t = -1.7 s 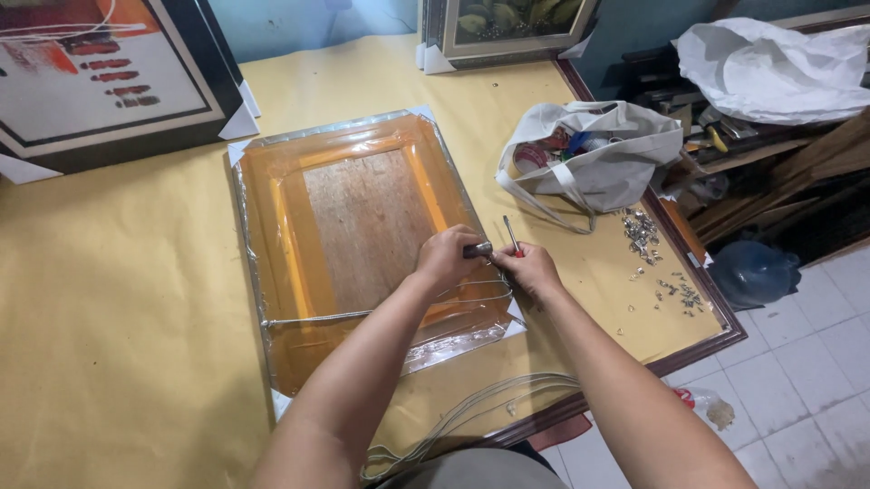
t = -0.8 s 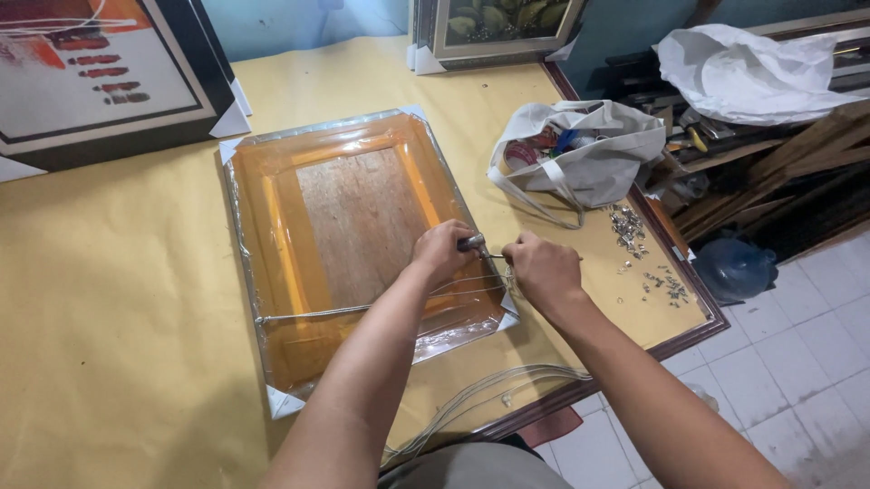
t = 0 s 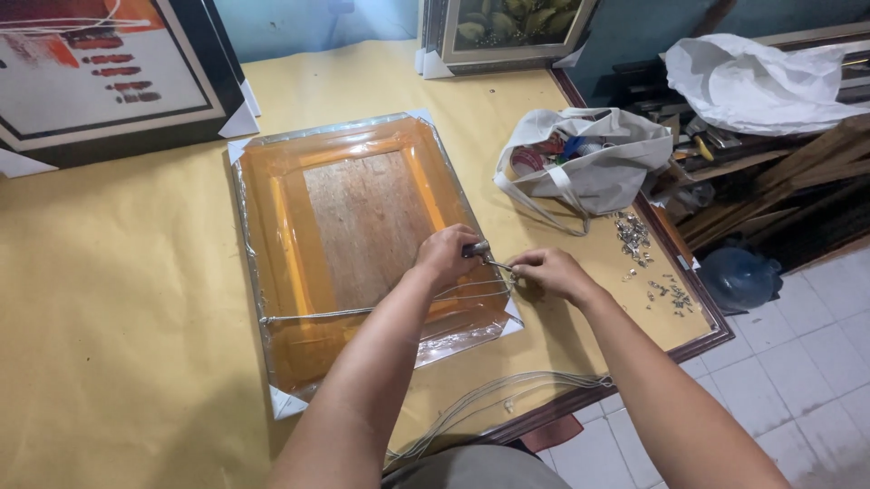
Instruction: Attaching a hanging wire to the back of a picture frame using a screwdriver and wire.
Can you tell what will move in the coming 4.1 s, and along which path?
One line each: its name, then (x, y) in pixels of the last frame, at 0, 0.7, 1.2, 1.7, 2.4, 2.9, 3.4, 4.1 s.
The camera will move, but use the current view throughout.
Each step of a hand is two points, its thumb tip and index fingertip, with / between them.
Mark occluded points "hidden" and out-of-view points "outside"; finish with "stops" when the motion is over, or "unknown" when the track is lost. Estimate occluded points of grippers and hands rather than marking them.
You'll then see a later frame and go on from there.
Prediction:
dark-handled screwdriver: (476, 250) (476, 250) (476, 250) (477, 250) (476, 250) (475, 254) (476, 253) (489, 263)

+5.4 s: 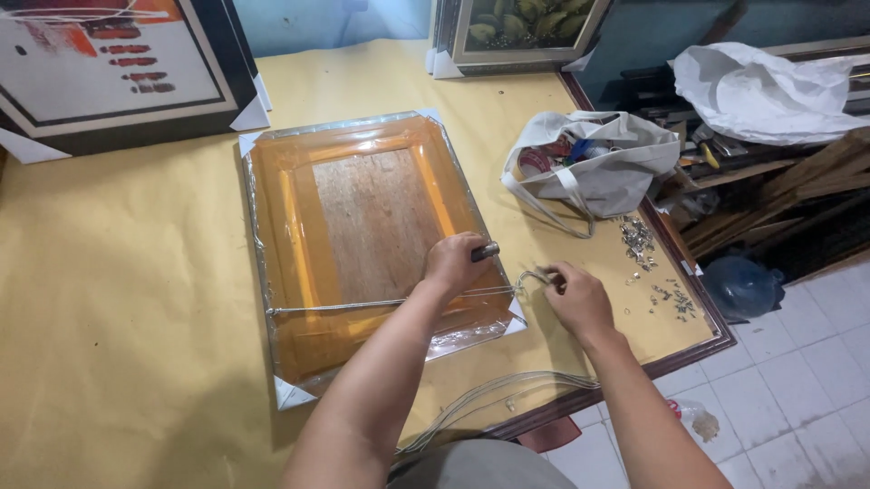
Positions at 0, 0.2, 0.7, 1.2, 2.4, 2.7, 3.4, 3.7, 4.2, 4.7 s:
dark-handled screwdriver: (484, 251) (509, 279) (513, 352) (501, 358) stops
left hand: (490, 262)/(489, 250) (509, 283)/(509, 275) (530, 331)/(519, 315) (492, 261)/(472, 277) (487, 273)/(492, 265) (486, 272)/(488, 263) (491, 272)/(494, 265) stops
right hand: (549, 288)/(546, 272) (556, 284)/(560, 265) (544, 268)/(544, 261) (548, 267)/(539, 266) (502, 255)/(505, 264) (504, 253)/(506, 264) (519, 250)/(505, 256) (517, 255)/(511, 251) (508, 261)/(508, 255) (509, 259)/(507, 252)

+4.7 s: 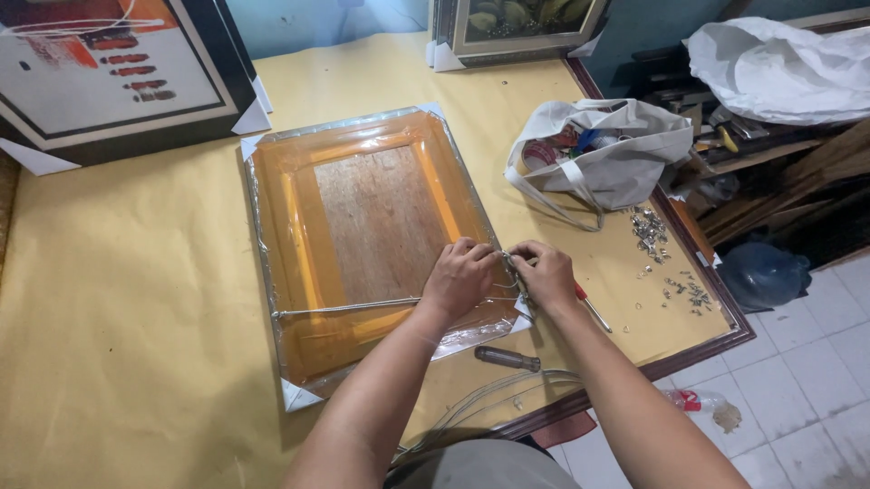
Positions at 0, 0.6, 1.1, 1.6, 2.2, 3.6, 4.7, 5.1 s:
right hand: (512, 258)/(510, 251) (509, 257)/(507, 252) (510, 259)/(504, 248) (511, 258)/(508, 248) (510, 258)/(505, 240) (506, 268)/(524, 273) (505, 271)/(514, 265) (522, 260)/(525, 251)

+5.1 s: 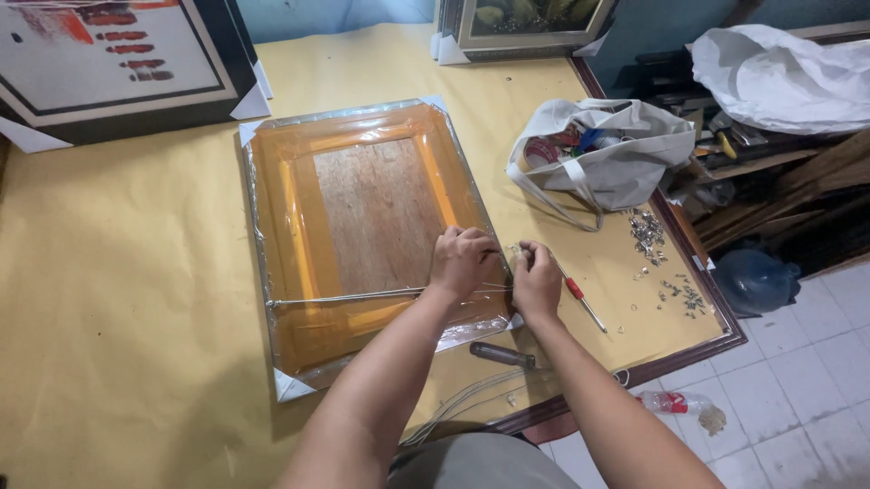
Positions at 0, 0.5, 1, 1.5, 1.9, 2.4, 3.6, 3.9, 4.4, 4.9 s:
right hand: (520, 256)/(523, 247) (511, 252)/(515, 251) (510, 254)/(508, 249) (507, 250)/(502, 247) (506, 249)/(504, 241) (508, 252)/(505, 242) (510, 256)/(505, 246) (510, 256)/(514, 241) stops

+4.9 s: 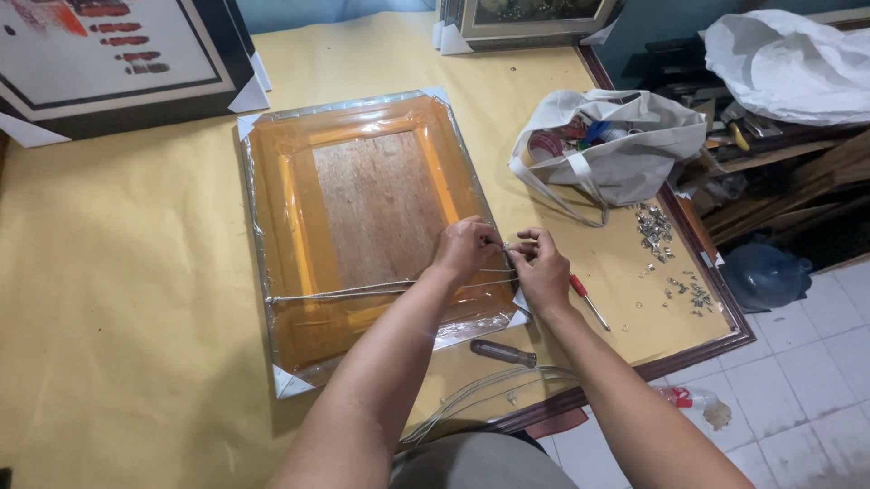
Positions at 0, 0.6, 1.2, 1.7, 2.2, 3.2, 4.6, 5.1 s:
right hand: (512, 253)/(519, 236) (510, 253)/(516, 239) (511, 250)/(509, 241) (525, 237)/(524, 245) (510, 242)/(513, 239) (510, 245)/(512, 242) stops

